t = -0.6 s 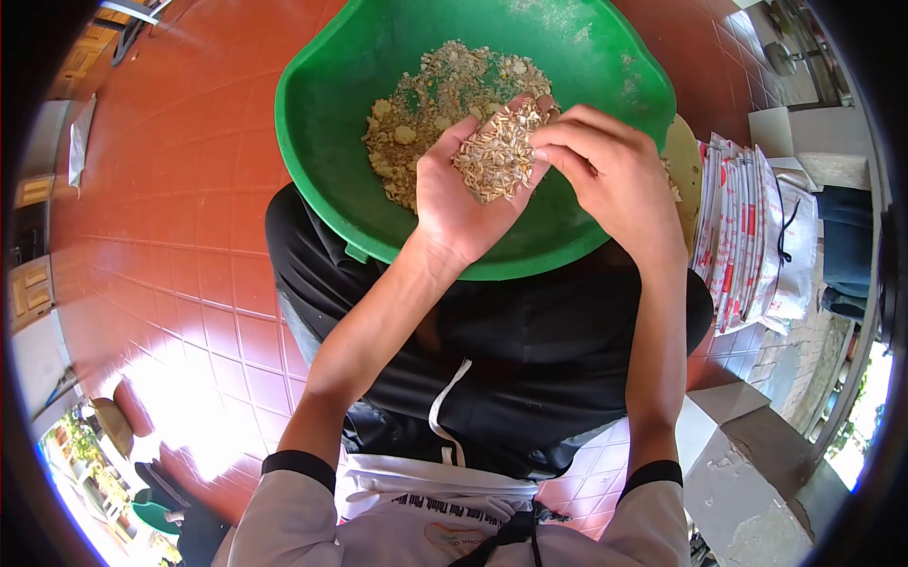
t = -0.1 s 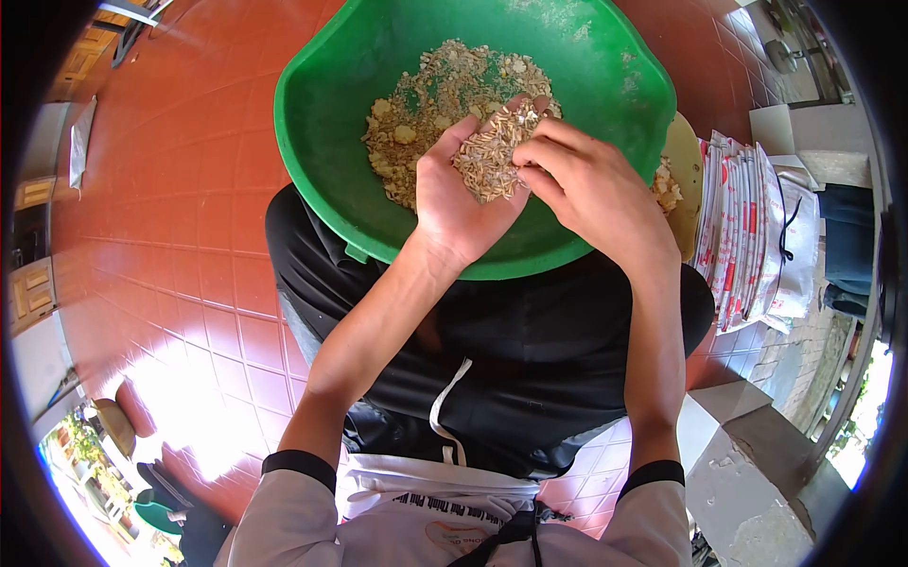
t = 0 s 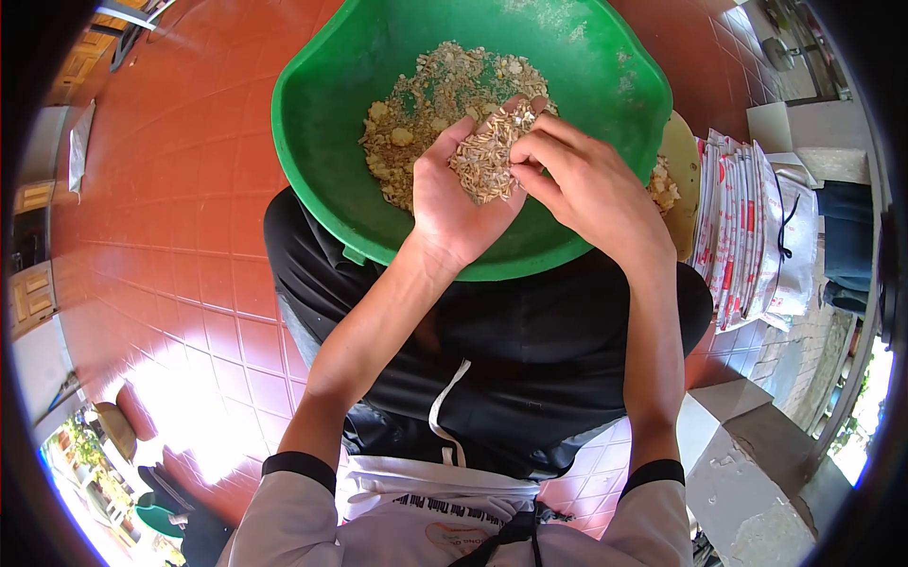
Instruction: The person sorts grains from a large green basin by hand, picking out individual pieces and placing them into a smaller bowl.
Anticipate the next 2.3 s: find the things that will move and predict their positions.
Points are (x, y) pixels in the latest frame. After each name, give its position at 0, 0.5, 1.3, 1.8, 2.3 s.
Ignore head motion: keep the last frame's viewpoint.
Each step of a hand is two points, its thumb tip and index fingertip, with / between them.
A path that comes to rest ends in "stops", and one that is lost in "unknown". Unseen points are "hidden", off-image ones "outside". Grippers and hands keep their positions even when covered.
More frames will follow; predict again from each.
left hand: (471, 125)/(520, 100) (469, 123)/(522, 100) (476, 124)/(524, 107) (481, 126)/(521, 115) (485, 123)/(539, 105)
right hand: (525, 171)/(531, 161) (548, 146)/(554, 134) (543, 154)/(532, 141) (550, 143)/(546, 134) (697, 163)/(695, 156)

